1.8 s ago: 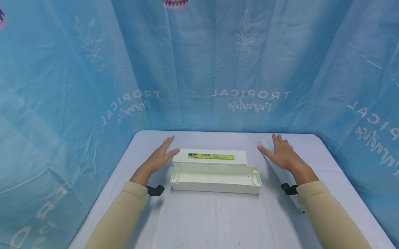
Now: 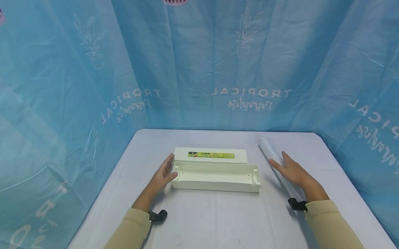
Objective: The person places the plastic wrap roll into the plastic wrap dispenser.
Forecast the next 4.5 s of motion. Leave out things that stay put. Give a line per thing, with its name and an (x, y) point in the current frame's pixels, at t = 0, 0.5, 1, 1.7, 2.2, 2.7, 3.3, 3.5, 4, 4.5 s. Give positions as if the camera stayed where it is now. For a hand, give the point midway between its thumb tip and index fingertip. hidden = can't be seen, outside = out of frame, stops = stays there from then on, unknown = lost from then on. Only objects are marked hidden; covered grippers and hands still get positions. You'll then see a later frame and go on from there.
plastic wrap roll: (280, 170) (280, 170) (280, 170) (280, 170) (280, 169) (281, 169) (280, 161) (278, 159) (276, 155) (272, 150)
left hand: (172, 162) (177, 169) stops
right hand: (272, 156) (272, 159) (271, 165) (275, 169) (275, 169) (276, 167) (274, 158) (273, 156) (271, 152) (267, 147)

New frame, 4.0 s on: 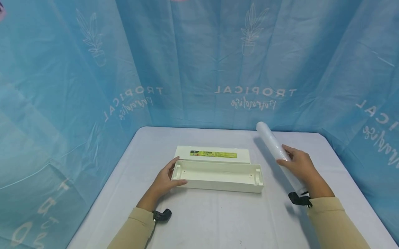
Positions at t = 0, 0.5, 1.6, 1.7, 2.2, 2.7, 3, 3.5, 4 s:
plastic wrap roll: (279, 156) (276, 151) (266, 148) (265, 148) (263, 148) (259, 148) (258, 148) (255, 149) (251, 152)
right hand: (274, 153) (271, 148) (260, 145) (260, 146) (257, 145) (254, 145) (253, 146) (249, 147) (246, 151)

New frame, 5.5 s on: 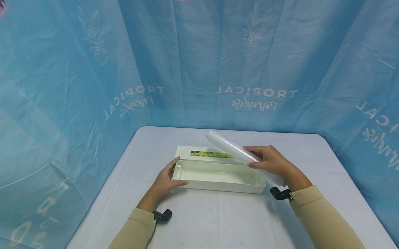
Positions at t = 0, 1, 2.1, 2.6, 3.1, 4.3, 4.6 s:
plastic wrap roll: (246, 157) (241, 161) (235, 164) (232, 166) (230, 167) (222, 171) (220, 172)
right hand: (241, 156) (237, 159) (232, 164) (229, 166) (226, 167) (220, 171) (219, 172)

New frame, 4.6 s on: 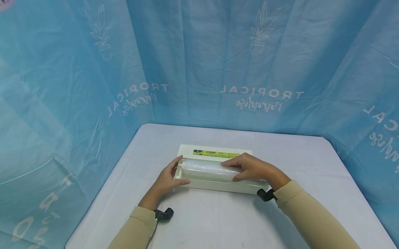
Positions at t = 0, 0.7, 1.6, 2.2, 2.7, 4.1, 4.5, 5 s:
right hand: (222, 173) (219, 173) (218, 173) (217, 174) (218, 174) (223, 171) (233, 161) (247, 159)

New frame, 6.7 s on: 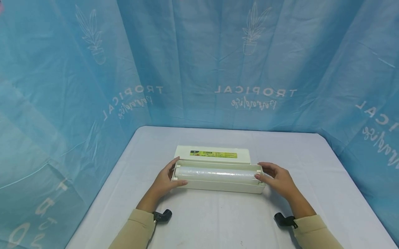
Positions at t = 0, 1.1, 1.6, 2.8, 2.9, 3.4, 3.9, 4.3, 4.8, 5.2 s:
left hand: (179, 168) (180, 168) (180, 168) (176, 163) (175, 162) (172, 148) (177, 143) (180, 148) (182, 149) (183, 150)

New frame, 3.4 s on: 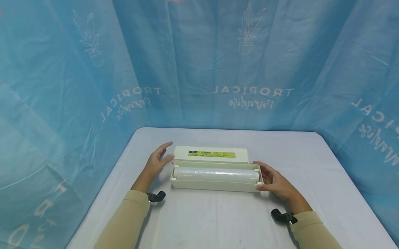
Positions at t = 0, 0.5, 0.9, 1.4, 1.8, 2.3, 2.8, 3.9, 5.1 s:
white dispenser lid with green label: (211, 154) (211, 154) (211, 154) (211, 154) (212, 154) (211, 154) (209, 153) (208, 141) (216, 152)
left hand: (170, 148) (175, 143) (179, 148) (181, 150) (182, 151) (182, 153) (179, 152) (176, 144) (182, 152)

